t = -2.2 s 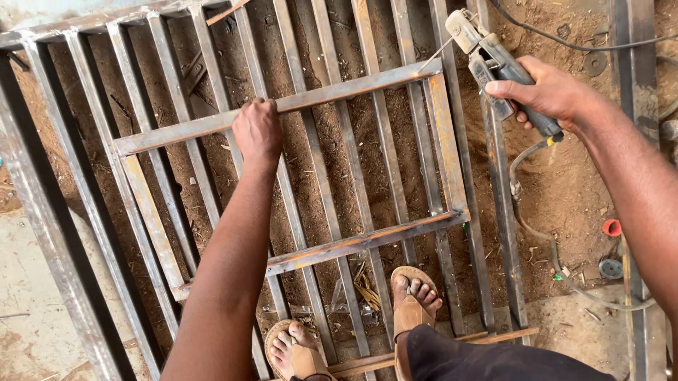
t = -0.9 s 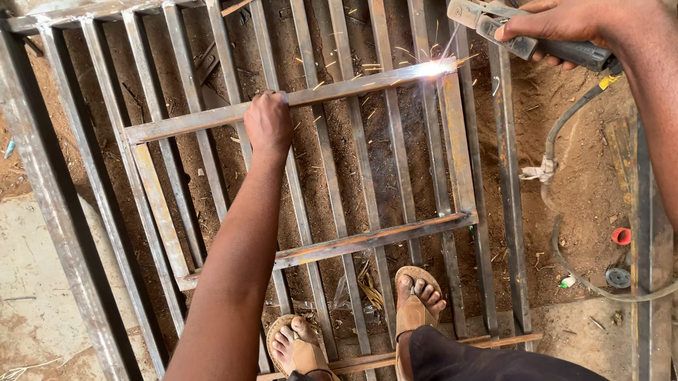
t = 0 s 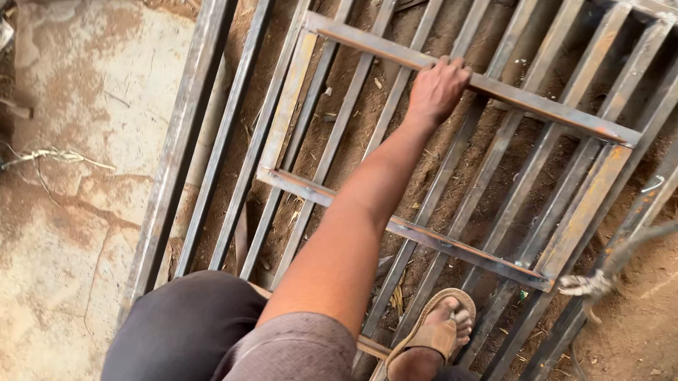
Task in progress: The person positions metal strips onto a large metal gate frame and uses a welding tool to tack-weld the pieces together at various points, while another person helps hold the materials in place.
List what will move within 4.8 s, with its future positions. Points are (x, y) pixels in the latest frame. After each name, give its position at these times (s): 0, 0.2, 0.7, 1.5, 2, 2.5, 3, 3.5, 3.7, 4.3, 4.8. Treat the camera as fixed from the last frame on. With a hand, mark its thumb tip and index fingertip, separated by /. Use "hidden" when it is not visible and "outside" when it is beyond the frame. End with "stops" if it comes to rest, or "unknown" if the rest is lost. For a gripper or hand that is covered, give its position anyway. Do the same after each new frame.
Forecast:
welding electrode holder with cable: (668, 75) (644, 55) (503, 17) (471, 27) (416, 20) (396, 20) (397, 18) (396, 18) (396, 19) (406, 26) outside
left hand: (461, 74)/(458, 76) (461, 74)/(466, 69) (424, 68)/(430, 61) (369, 45)/(372, 52) (374, 49)/(379, 54) (377, 46)/(378, 56) (378, 50)/(380, 57) (377, 45)/(377, 55) (376, 44)/(379, 57) (376, 53)/(376, 54) (282, 45)/(322, 34)
right hand: (574, 60)/(575, 66) (549, 49)/(551, 53) outside outside outside (386, 11)/(386, 18) (388, 9)/(390, 24) (386, 10)/(388, 23) (384, 11)/(388, 24) outside outside

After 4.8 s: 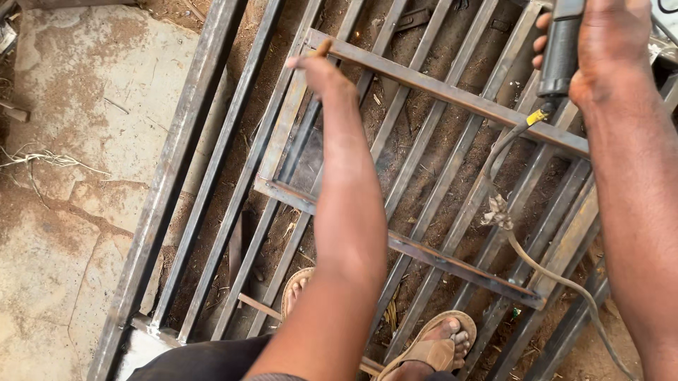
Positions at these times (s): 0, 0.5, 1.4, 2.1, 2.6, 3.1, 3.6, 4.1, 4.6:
welding electrode holder with cable: (565, 26) (452, 73) (455, 71) (455, 63) (452, 59) (450, 58) (503, 57) (525, 98) (514, 103)
left hand: (285, 62)/(325, 53) (168, 90)/(166, 91) (448, 96)/(453, 108) (443, 94)/(450, 103) (443, 94)/(446, 104) (445, 93)/(449, 101) (451, 96)/(451, 110) (489, 111)/(486, 121) (496, 113)/(494, 119)
right hand: outside (448, 67)/(446, 72) (441, 65)/(443, 73) (440, 56)/(440, 63) (441, 50)/(442, 59) (434, 54)/(441, 64) (491, 38)/(485, 54) (516, 88)/(512, 88) (505, 96)/(501, 100)

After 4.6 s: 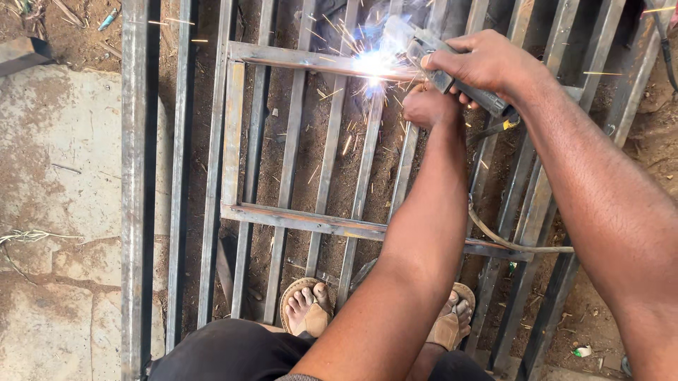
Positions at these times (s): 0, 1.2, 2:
left hand: (437, 76)/(438, 83) (408, 121)/(406, 117) (344, 118)/(326, 104)
right hand: (429, 63)/(431, 67) (424, 55)/(433, 62) (409, 56)/(436, 71)

